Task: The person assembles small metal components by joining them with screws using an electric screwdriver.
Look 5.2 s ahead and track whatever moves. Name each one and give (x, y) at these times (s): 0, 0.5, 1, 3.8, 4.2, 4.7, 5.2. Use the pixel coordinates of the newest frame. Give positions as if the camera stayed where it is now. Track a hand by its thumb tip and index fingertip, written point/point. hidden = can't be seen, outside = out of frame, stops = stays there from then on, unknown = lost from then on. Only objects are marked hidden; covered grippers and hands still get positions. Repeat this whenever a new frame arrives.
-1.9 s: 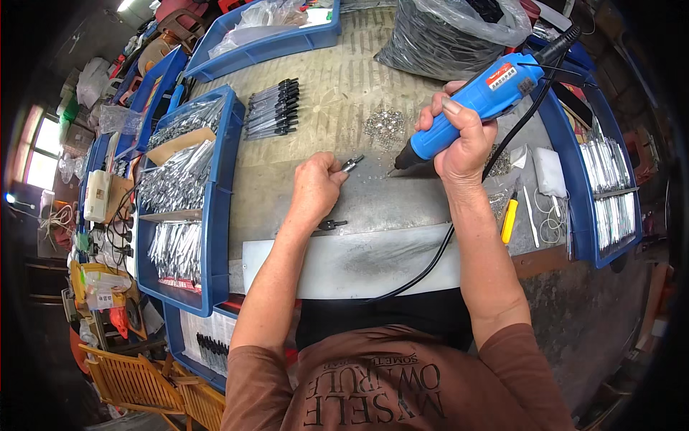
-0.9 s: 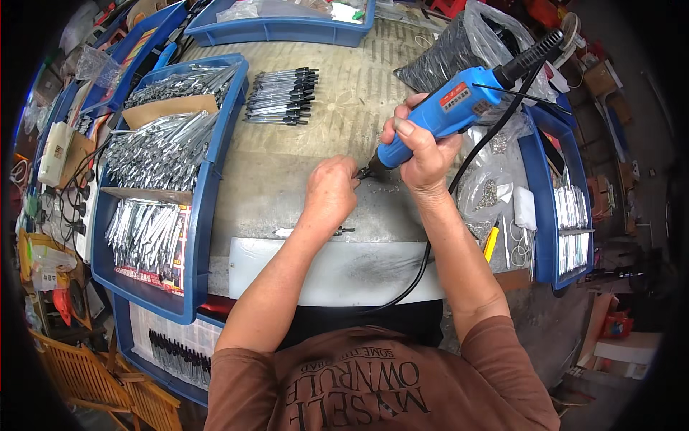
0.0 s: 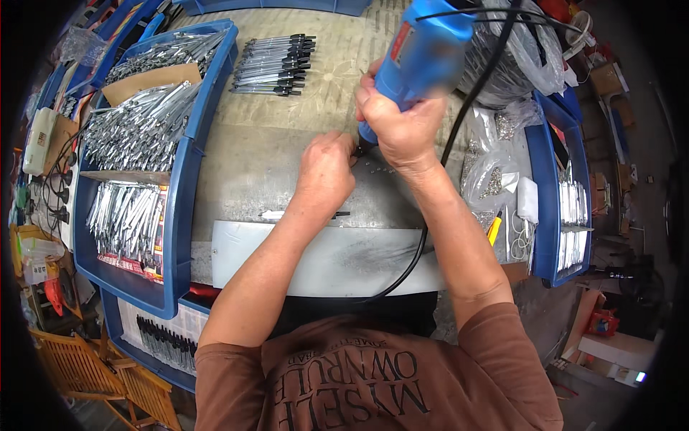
blue electric screwdriver: (420, 56) (455, 92) (495, 133) (512, 131) stops
metal compass with black head: (351, 157) (352, 154) (343, 140) (341, 135) (342, 141) (341, 140) (322, 144)
left hand: (350, 158)/(350, 153) (350, 157)/(348, 152) (340, 146)/(342, 131) (337, 141)/(339, 134) (339, 145)/(339, 137) (338, 147)/(339, 136) (320, 150)/(320, 138)
right hand: (364, 89)/(371, 74) (400, 105)/(412, 76) (459, 128)/(466, 103) (486, 123)/(484, 103) stops

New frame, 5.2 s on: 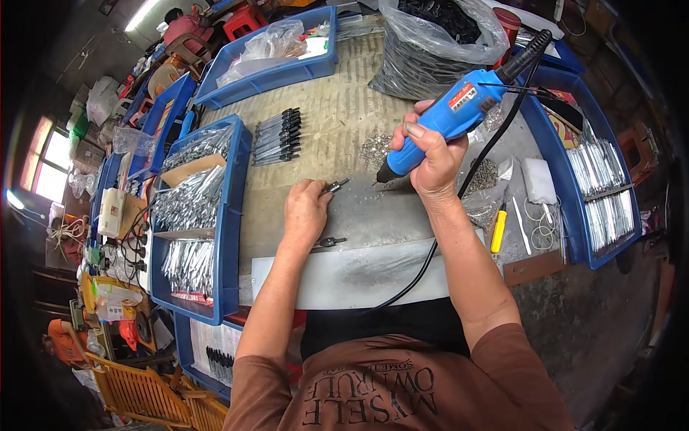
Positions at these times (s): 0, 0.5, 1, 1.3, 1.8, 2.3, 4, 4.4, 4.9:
blue electric screwdriver: (452, 117) (451, 117) (454, 116) (452, 116) (449, 117) (390, 112) (355, 105) (356, 118) (427, 114)
metal compass with black head: (328, 190) (336, 190) (341, 189) (342, 189) (344, 189) (351, 190) (353, 189) (354, 188) (345, 188)
left hand: (328, 194)/(325, 185) (335, 195)/(331, 189) (340, 195)/(335, 191) (341, 195)/(336, 192) (342, 195)/(337, 191) (349, 194)/(345, 195) (345, 197)/(350, 194) (346, 199)/(349, 195) (336, 199)/(336, 195)
right hand: (415, 127)/(417, 105) (416, 124)/(417, 107) (418, 126)/(419, 104) (418, 127)/(418, 105) (414, 124)/(414, 107) (354, 135)/(360, 112) (327, 145)/(328, 126) (323, 153)/(331, 125) (384, 131)/(394, 106)

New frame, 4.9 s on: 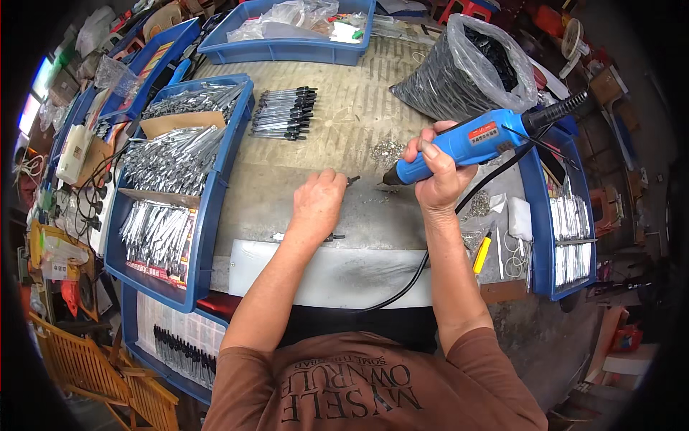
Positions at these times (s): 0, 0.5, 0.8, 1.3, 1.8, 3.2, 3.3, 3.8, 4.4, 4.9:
blue electric screwdriver: (469, 143) (473, 146) (472, 145) (471, 145) (472, 144) (433, 133) (431, 133) (410, 116) (433, 134) (473, 165)
metal compass with black head: (346, 183) (344, 190) (347, 192) (340, 186) (318, 188) (351, 195) (352, 195) (356, 196) (352, 194) (317, 222)
left hand: (334, 192)/(336, 188) (345, 191)/(342, 188) (346, 196)/(344, 193) (342, 191)/(340, 188) (324, 191)/(321, 189) (344, 198)/(344, 198) (344, 199)/(344, 198) (340, 200)/(344, 201) (341, 197)/(343, 194) (317, 228)/(314, 224)
right hand: (428, 145)/(438, 124) (436, 145)/(444, 126) (436, 145)/(443, 126) (437, 146)/(442, 126) (438, 145)/(444, 124) (392, 143)/(399, 121) (389, 143)/(397, 121) (361, 139)/(373, 122) (378, 151)/(393, 122) (448, 160)/(453, 141)

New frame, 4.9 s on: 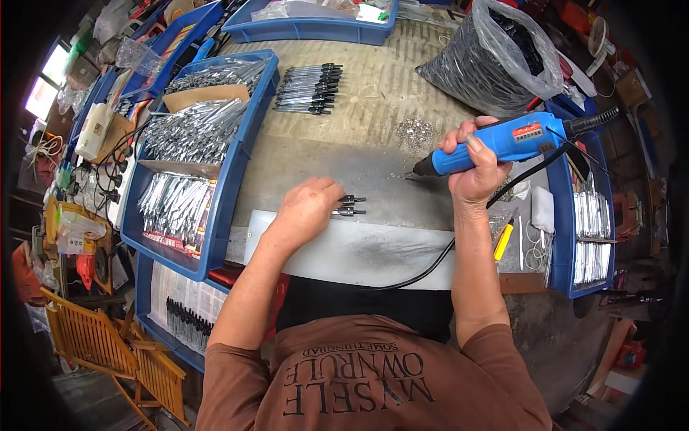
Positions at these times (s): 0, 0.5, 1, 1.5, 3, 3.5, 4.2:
blue electric screwdriver: (497, 144) (504, 148) (507, 148) (514, 144) stops
metal compass with black head: (338, 200) (326, 211) stops
metal compass with black head: (301, 110) (301, 110) (308, 119) (365, 171) hidden (360, 177) (368, 169)
left hand: (337, 203)/(334, 199) (309, 137)/(308, 133) (310, 122)/(309, 116) (361, 172)/(363, 166) unknown
right hand: (473, 138)/(478, 119) (479, 145)/(487, 124) (487, 142)/(493, 125) (491, 139)/(494, 120) stops

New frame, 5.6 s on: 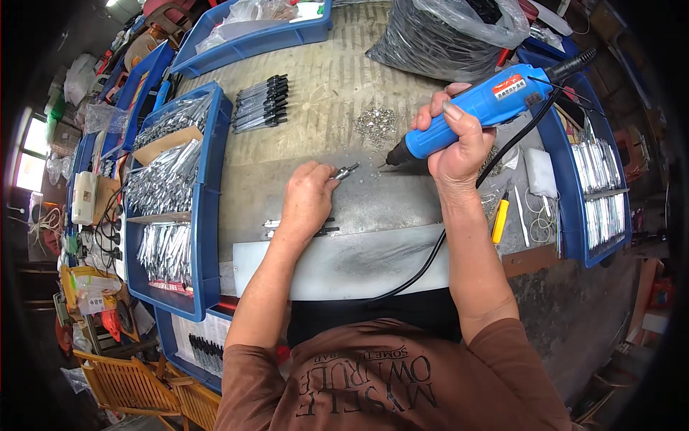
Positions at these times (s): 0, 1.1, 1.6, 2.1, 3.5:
blue electric screwdriver: (479, 108) (459, 107) (396, 99) (397, 100) (420, 97)
metal compass with black head: (335, 177) (343, 175) (352, 174) hidden (355, 174)
right hand: (451, 108)/(449, 87) (422, 112)/(424, 87) (351, 122)/(359, 88) (354, 123)/(361, 90) (366, 126)/(376, 87)

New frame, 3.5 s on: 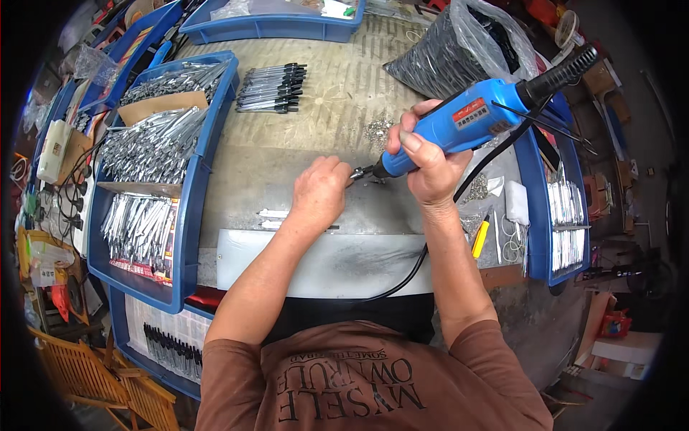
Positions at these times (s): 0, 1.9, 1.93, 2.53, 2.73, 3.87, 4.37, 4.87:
blue electric screwdriver: (458, 123) (414, 96) (412, 94) (448, 128) (471, 143) (479, 142) (479, 142) (487, 138)
metal compass with black head: (350, 177) (355, 178) (354, 178) (352, 177) (334, 174) (293, 210) stops
metal compass with black head: (267, 110) (267, 110) (267, 110) (267, 110) (267, 110) (267, 110) (272, 110) (331, 163)
left hand: (348, 180)/(343, 177) (348, 181)/(349, 179) (348, 181)/(349, 179) (346, 180)/(344, 177) (334, 179)/(330, 175) (271, 105)/(270, 96) (269, 102)/(270, 93) (321, 167)/(323, 159)
right hand: (407, 136)/(418, 104) (369, 120)/(378, 101) (366, 118)/(374, 101) (395, 134)/(410, 109) (430, 141)/(442, 117) (453, 138)/(458, 119) (454, 139)/(458, 119) (459, 133)/(461, 115)

